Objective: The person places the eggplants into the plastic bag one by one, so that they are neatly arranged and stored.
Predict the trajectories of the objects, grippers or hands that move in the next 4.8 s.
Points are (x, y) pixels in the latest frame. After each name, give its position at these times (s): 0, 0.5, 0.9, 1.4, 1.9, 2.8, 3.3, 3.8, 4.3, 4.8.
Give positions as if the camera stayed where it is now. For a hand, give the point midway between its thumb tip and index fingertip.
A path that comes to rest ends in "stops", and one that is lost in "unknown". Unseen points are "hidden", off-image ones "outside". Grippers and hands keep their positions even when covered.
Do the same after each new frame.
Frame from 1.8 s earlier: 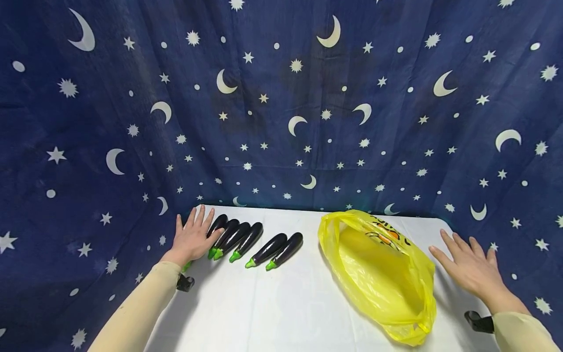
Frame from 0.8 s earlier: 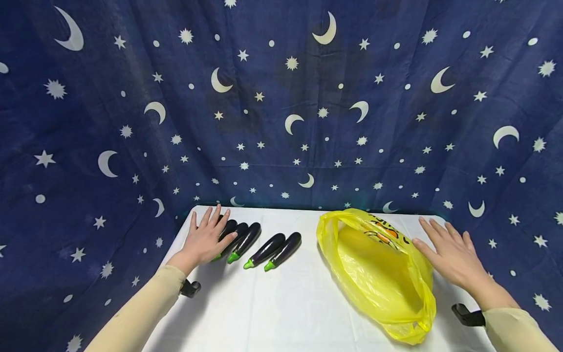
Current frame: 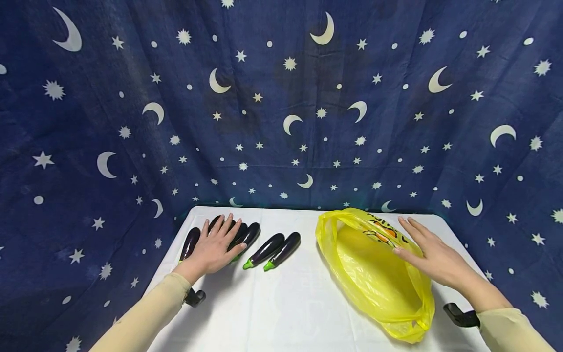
left hand: (243, 234) (258, 241) (274, 259) unknown
right hand: (401, 234) (397, 243) (398, 250) (393, 258) (398, 247) stops

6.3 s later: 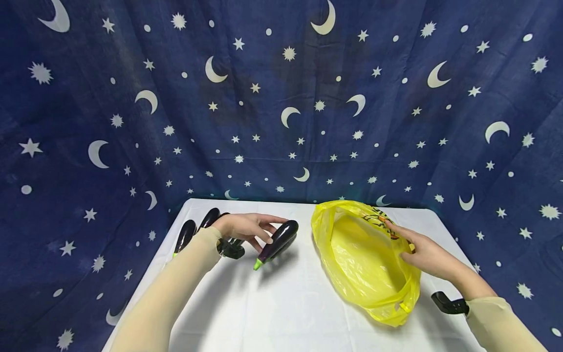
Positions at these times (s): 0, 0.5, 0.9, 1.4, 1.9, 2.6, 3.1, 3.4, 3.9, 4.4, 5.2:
dark purple eggplant: (277, 243) (307, 254) (338, 261) (362, 259) (376, 268) (383, 284) (385, 286) (383, 286) (383, 285) (386, 284) (388, 284)
left hand: (281, 233) (310, 244) (343, 251) (366, 249) (381, 259) (389, 276) (391, 279) (390, 279) (391, 280) (392, 278) (362, 263)

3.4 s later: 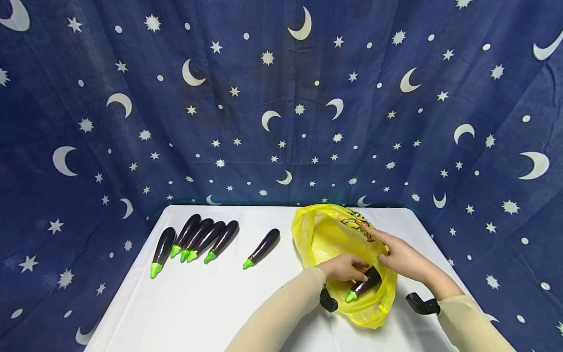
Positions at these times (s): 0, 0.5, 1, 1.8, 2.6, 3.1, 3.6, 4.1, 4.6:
left hand: (371, 277) (371, 278) (372, 276) (343, 263) (287, 228) (273, 230) (269, 237) stops

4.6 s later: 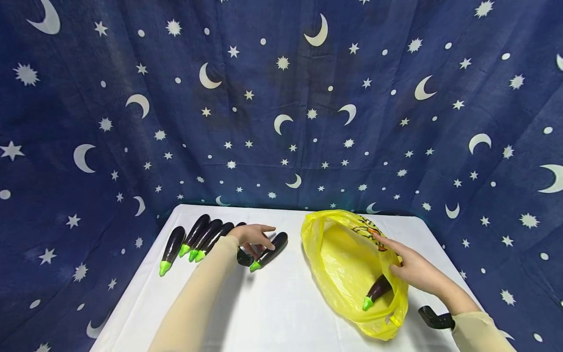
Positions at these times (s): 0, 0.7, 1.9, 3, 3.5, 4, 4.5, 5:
dark purple eggplant: (270, 252) (271, 252) (283, 258) (350, 271) (361, 271) (372, 275) (377, 281) (378, 284)
left hand: (276, 241) (278, 244) (288, 247) (348, 257) (359, 259) (369, 265) (372, 269) (373, 272)

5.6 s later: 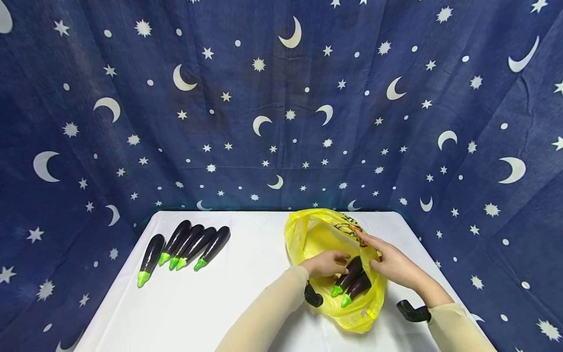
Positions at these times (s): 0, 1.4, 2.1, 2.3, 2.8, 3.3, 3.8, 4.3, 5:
yellow plastic bag: (337, 268) (318, 257) (317, 251) stops
left hand: (352, 268) (301, 260) (242, 253) (227, 251) (204, 250) (189, 247) (171, 238) (148, 247) (149, 250)
right hand: (366, 247) (346, 222) (341, 220) (342, 225) (343, 228) (347, 221) (347, 225) stops

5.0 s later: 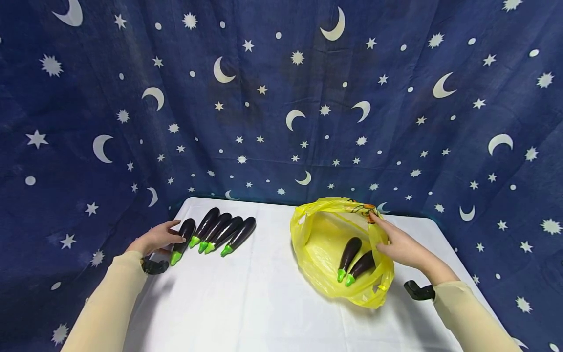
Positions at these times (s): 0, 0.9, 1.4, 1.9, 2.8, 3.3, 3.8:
dark purple eggplant: (183, 241) (182, 240) (181, 241) (178, 240) (193, 223) (226, 231) (264, 245)
left hand: (182, 233) (181, 234) (180, 233) (178, 234) (192, 217) (222, 222) (260, 236)

